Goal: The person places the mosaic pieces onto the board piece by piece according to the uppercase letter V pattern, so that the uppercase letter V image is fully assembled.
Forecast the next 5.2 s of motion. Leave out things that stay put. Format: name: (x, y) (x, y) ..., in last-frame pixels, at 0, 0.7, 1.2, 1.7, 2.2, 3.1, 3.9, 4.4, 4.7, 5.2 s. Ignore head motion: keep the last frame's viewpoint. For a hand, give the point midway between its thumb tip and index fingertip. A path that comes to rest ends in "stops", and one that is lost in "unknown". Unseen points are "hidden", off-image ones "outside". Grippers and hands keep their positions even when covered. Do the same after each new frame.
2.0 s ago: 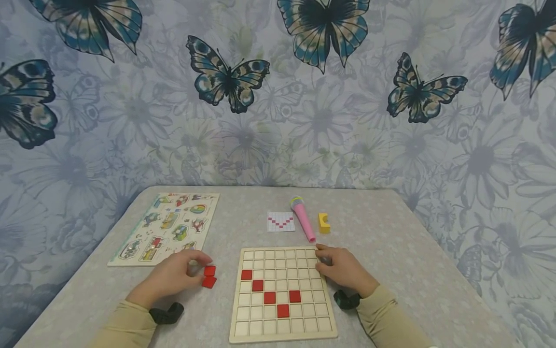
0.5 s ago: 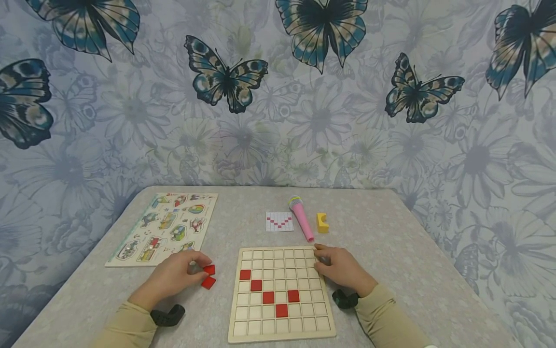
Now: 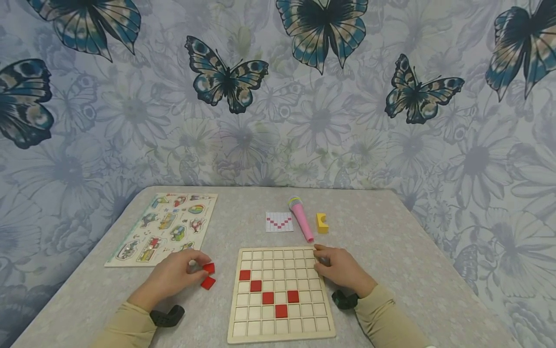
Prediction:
red square mosaic tile: (208, 268) (209, 269) (211, 265) (238, 268) (285, 277) (305, 285) stops
left hand: (202, 268) (203, 269) (204, 265) (231, 269) (277, 275) (296, 286) (298, 288) (299, 286) (291, 271) (216, 262)

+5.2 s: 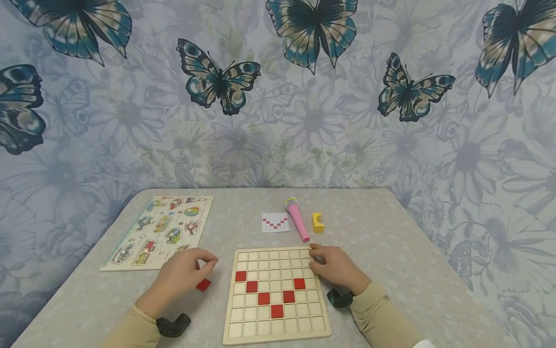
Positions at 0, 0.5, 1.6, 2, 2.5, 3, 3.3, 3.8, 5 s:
red square mosaic tile: (203, 284) (204, 284) (207, 279) (208, 277) (209, 277) (208, 277) (209, 277) (214, 274) (303, 272)
left hand: (210, 262) (195, 280) (202, 279) (204, 278) (203, 279) (202, 279) (203, 278) (209, 275) (296, 272)

